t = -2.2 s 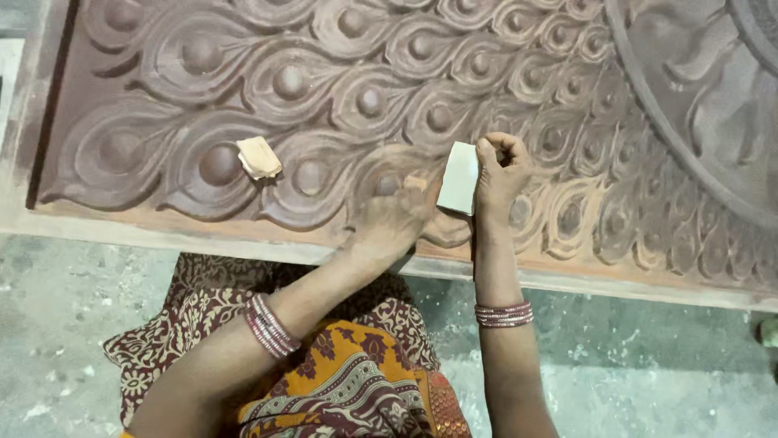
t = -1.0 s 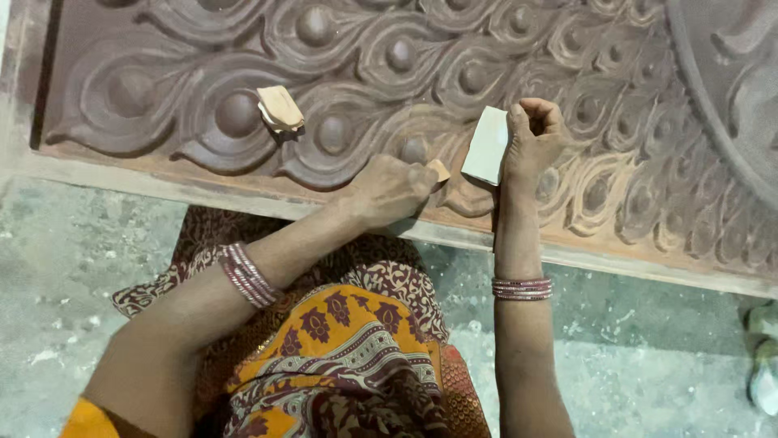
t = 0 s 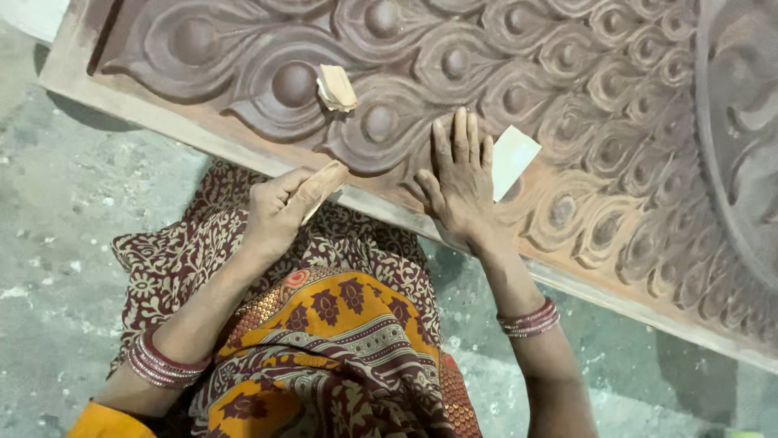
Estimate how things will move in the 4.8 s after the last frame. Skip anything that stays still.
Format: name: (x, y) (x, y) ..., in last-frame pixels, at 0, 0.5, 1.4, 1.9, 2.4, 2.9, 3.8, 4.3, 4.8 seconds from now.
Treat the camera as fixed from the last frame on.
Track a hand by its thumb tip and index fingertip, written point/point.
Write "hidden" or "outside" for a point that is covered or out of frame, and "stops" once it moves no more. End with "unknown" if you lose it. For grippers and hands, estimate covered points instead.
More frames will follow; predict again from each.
small folded orange sandpaper piece: (323, 195) (332, 179) (401, 183) (344, 129) (216, 141) (313, 126) (332, 154) (362, 196) (363, 185)
stack of worn beige sandpaper pieces: (337, 89) (337, 89) (337, 89) (337, 89) (366, 113) (392, 135) (408, 138) (431, 143) (396, 137)
left hand: (320, 184)/(326, 184) (322, 192)/(320, 185) (394, 193)/(394, 161) (325, 148)/(316, 155) (214, 153)/(221, 137) (299, 148)/(300, 145) (325, 163)/(318, 159) (365, 196)/(351, 179) (341, 186)/(336, 184)
right hand: (416, 175)/(439, 121) (402, 179)/(425, 121) (431, 161)/(447, 128) (409, 160)/(431, 119) (374, 84)/(367, 67) (394, 160)/(391, 129) (406, 167)/(407, 134) (437, 155)/(441, 134) (404, 151)/(405, 132)

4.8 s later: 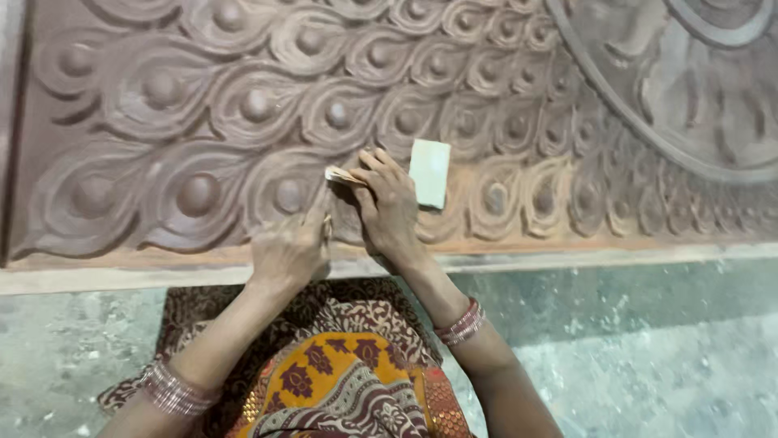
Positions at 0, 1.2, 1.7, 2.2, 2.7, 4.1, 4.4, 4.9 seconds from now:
small folded orange sandpaper piece: (327, 226) (355, 210) (363, 200) (364, 212) (341, 199) (344, 231) (347, 234) (345, 243)
stack of worn beige sandpaper pieces: (344, 178) (382, 169) (390, 164) (395, 163) stops
left hand: (308, 232)/(302, 231) (353, 214)/(341, 215) (358, 205)/(352, 206) (353, 202)/(350, 197) (325, 201)/(323, 177) (337, 213)/(340, 205) (339, 219)/(352, 206) (341, 242)/(339, 196)
right hand: (353, 189)/(350, 172) (397, 176)/(394, 165) (402, 174)/(403, 164) (406, 171)/(404, 150) (345, 209)/(357, 172) (356, 236)/(338, 217) (360, 242)/(339, 226) (360, 241)/(353, 218)

